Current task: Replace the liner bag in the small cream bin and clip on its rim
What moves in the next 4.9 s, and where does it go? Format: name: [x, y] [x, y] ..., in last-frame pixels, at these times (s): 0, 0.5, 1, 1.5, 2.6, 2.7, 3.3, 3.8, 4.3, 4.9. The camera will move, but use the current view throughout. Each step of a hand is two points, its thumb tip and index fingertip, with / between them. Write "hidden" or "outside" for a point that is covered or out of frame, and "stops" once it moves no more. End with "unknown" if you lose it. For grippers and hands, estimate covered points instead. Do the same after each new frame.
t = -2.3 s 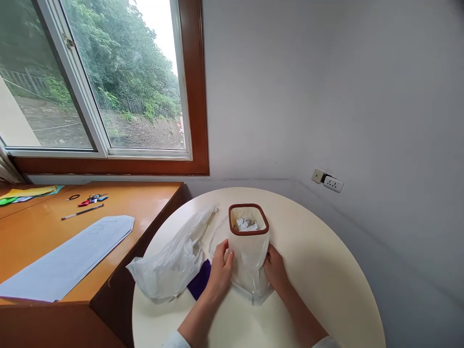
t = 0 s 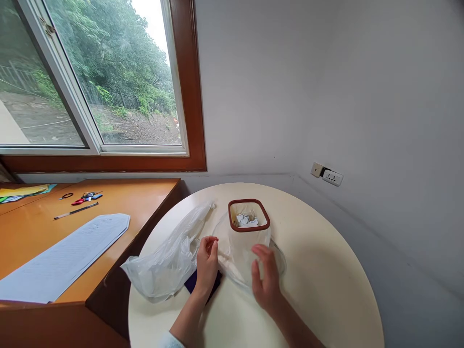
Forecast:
small cream bin: [249, 240] [249, 240] [249, 240] hidden hidden hidden [258, 235] [258, 235] [258, 235] [237, 225]
brown square bin rim: [249, 215] [248, 215] [249, 215] hidden hidden hidden [258, 208] [258, 209] [258, 209] [237, 204]
white liner bag with paper scraps: [249, 246] [250, 247] [250, 247] hidden hidden hidden [257, 241] [255, 243] [255, 243] [235, 232]
right hand: [256, 263]/[251, 249] [224, 267]/[226, 241] [223, 263]/[228, 237] unknown

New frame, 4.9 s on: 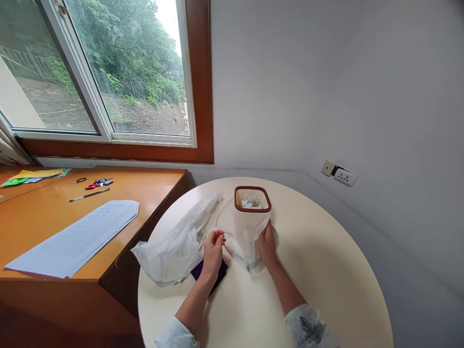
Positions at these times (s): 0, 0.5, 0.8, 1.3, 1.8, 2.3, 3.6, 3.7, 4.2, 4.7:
small cream bin: [244, 219] [229, 211] stops
brown square bin rim: [245, 197] [229, 192] stops
white liner bag with paper scraps: [242, 225] [228, 217] stops
left hand: [223, 235]/[224, 235] [224, 234]/[226, 235] [228, 233]/[230, 235] [226, 230]/[228, 230] [256, 285]/[262, 266] [264, 308]/[263, 271] [237, 244]/[235, 239] [228, 225]/[217, 218] [228, 223]/[212, 211] [229, 223]/[214, 211]

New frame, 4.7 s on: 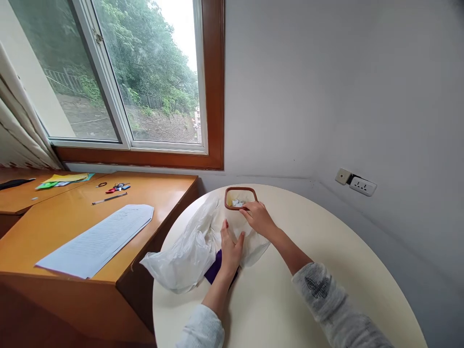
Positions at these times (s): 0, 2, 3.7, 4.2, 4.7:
small cream bin: [240, 216] [272, 253] hidden [268, 246] [268, 246]
brown square bin rim: [241, 198] [291, 202] [338, 279] [347, 282] [347, 282]
white liner bag with paper scraps: [242, 225] [271, 263] hidden [267, 256] [271, 258]
left hand: [242, 231]/[227, 218] [270, 267]/[245, 222] unknown
right hand: [243, 209]/[240, 210] [303, 229]/[297, 226] [352, 301]/[342, 290] [300, 259]/[300, 255] [307, 241]/[310, 250]

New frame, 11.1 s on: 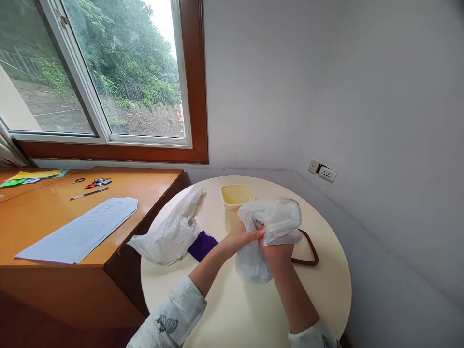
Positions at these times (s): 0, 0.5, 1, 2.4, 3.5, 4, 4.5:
white liner bag with paper scraps: [259, 242] [242, 253] [243, 249] [229, 259] [267, 271] [249, 287] [251, 261]
left hand: [264, 230]/[266, 219] [249, 240]/[252, 239] [242, 235]/[243, 235] [240, 247]/[257, 248] [245, 268]/[265, 247] [258, 294]/[257, 304] [259, 235]/[256, 218]

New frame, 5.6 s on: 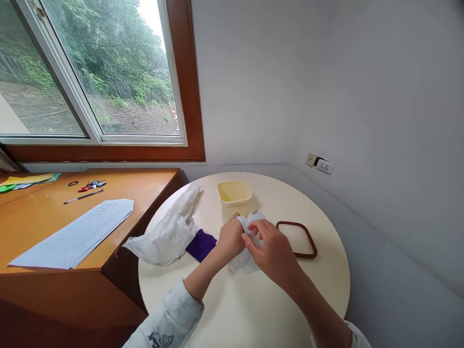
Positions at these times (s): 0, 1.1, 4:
white liner bag with paper scraps: [249, 247] [252, 256] [262, 176]
left hand: [245, 235]/[247, 235] [257, 238]/[262, 241] [230, 230]/[230, 236]

